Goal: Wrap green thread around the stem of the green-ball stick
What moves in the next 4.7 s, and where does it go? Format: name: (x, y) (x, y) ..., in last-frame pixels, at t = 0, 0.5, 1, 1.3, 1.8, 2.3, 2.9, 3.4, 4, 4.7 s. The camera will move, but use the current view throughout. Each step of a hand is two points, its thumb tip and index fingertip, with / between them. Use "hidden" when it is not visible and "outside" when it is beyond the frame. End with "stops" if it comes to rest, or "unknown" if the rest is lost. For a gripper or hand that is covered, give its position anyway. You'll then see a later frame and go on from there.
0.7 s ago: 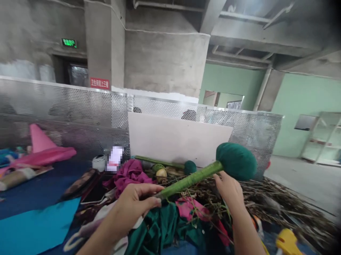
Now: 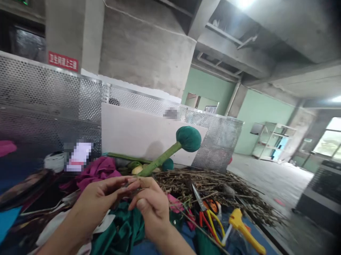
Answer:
stick with green velvet ball and loop end: (143, 174) (141, 186) (138, 195) (139, 200) (145, 200) (155, 201) (139, 187) (143, 195) (136, 181) (143, 183)
thin green thread: (140, 186) (143, 193) (142, 193) (143, 197) (146, 193) (152, 191) (177, 176) (179, 197) (138, 192) (143, 198)
left hand: (134, 186)/(137, 179) (138, 194)/(142, 187) (137, 199)/(142, 195) (142, 198)/(144, 197) (138, 206)/(142, 204) (143, 205)/(154, 198) (127, 193)/(134, 184) (138, 205)/(143, 197) (132, 190)/(137, 181) (140, 192)/(144, 184)
right hand: (144, 199)/(132, 214) (147, 197)/(142, 219) (150, 189)/(142, 201) (146, 192)/(140, 205) (150, 183)/(143, 194) (151, 182)/(149, 196) (195, 169)/(195, 178) (194, 164)/(194, 166) (145, 194)/(143, 205) (151, 198)/(150, 217)

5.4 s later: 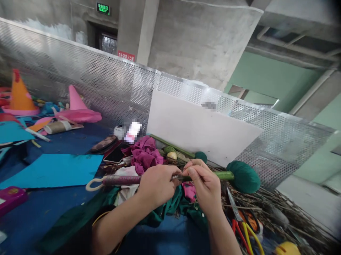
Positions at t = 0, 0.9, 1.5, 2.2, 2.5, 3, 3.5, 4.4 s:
stick with green velvet ball and loop end: (180, 178) (187, 178) (177, 173) (174, 159) (177, 164) (178, 167) (177, 174) (186, 183)
thin green thread: (185, 176) (203, 193) (202, 191) (177, 171) (176, 173) (175, 176) (180, 176) (187, 178)
left hand: (179, 179)/(180, 178) (176, 179)/(183, 178) (171, 176)/(175, 172) (171, 165)/(175, 160) (175, 170)/(179, 167) (173, 172)/(174, 165) (176, 176)/(176, 175) (177, 184)/(179, 183)
right hand: (190, 169)/(183, 176) (196, 166)/(195, 178) (242, 166)/(238, 173) (181, 173)/(177, 183) (187, 180)/(180, 195) (182, 182)/(175, 194) (187, 175)/(178, 181) (187, 166)/(184, 177)

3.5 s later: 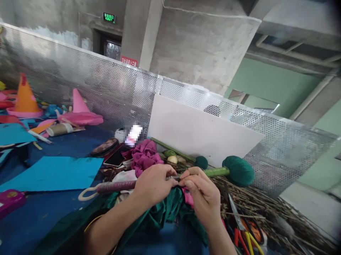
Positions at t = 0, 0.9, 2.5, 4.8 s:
stick with green velvet ball and loop end: (178, 178) (187, 188) (162, 152) (162, 145)
thin green thread: (181, 181) (188, 183) (205, 164) (173, 205)
left hand: (176, 181)/(177, 179) (178, 188)/(179, 188) (158, 158)/(160, 153) (159, 153)/(160, 149)
right hand: (189, 180)/(179, 186) (188, 171)/(185, 182) (234, 168)/(233, 174) (232, 164)/(238, 173)

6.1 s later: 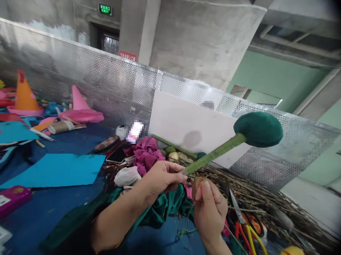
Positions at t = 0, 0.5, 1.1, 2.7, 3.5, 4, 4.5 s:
stick with green velvet ball and loop end: (189, 170) (186, 172) (189, 186) (176, 170) (182, 169) (185, 170) (186, 168)
thin green thread: (188, 216) (187, 216) (197, 219) (226, 186) (218, 198) (222, 200) (207, 199)
left hand: (190, 179)/(188, 176) (184, 180)/(184, 173) (183, 190)/(184, 189) (169, 172)/(174, 167) (182, 176)/(182, 169) (184, 177)/(183, 169) (183, 174)/(183, 168)
right hand: (206, 183)/(199, 203) (198, 188)/(191, 205) (200, 177)/(189, 184) (268, 170)/(265, 179) (186, 175)/(181, 175) (204, 183)/(197, 203) (196, 185)/(192, 202)

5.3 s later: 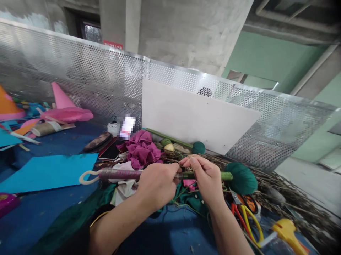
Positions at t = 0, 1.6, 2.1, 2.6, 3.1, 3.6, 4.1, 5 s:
stick with green velvet ball and loop end: (183, 175) (175, 166) (171, 153) (180, 161) (173, 166) (183, 174) (190, 178) (168, 158)
thin green thread: (192, 198) (218, 188) (194, 177) (212, 189) (189, 198) (192, 198) (200, 197) (218, 174)
left hand: (173, 177)/(177, 175) (172, 172)/(175, 167) (170, 161)/(171, 153) (177, 169)/(179, 161) (174, 170)/(175, 166) (174, 177)/(175, 174) (179, 177)/(187, 170) (160, 162)/(165, 158)
right hand: (192, 158)/(186, 168) (221, 150)/(221, 149) (180, 170)/(177, 181) (187, 170)/(184, 190) (191, 169)/(182, 180) (189, 161)/(181, 167) (188, 159)/(181, 168) (251, 154)/(249, 163)

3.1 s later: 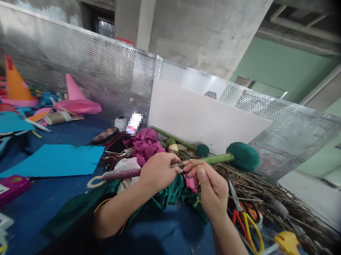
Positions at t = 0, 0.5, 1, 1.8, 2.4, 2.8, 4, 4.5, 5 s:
stick with green velvet ball and loop end: (180, 165) (189, 175) (196, 179) (175, 157) (186, 163) (184, 156) (182, 171) (190, 176) (195, 177)
thin green thread: (197, 198) (199, 199) (206, 199) (223, 177) (218, 190) (188, 167) (188, 172) (199, 197) (203, 197)
left hand: (180, 169)/(181, 166) (179, 176)/(180, 174) (185, 177)/(193, 171) (167, 160)/(172, 157) (184, 169)/(183, 164) (183, 164)/(181, 159) (181, 175)/(181, 173) (180, 178)/(182, 175) (188, 177)/(191, 176)
right hand: (200, 170)/(190, 180) (197, 162)/(188, 167) (196, 160)/(188, 168) (259, 161)/(256, 170) (213, 160)/(210, 162) (199, 172)/(190, 183) (197, 166)/(189, 176) (194, 161)/(188, 168) (193, 160)/(188, 168)

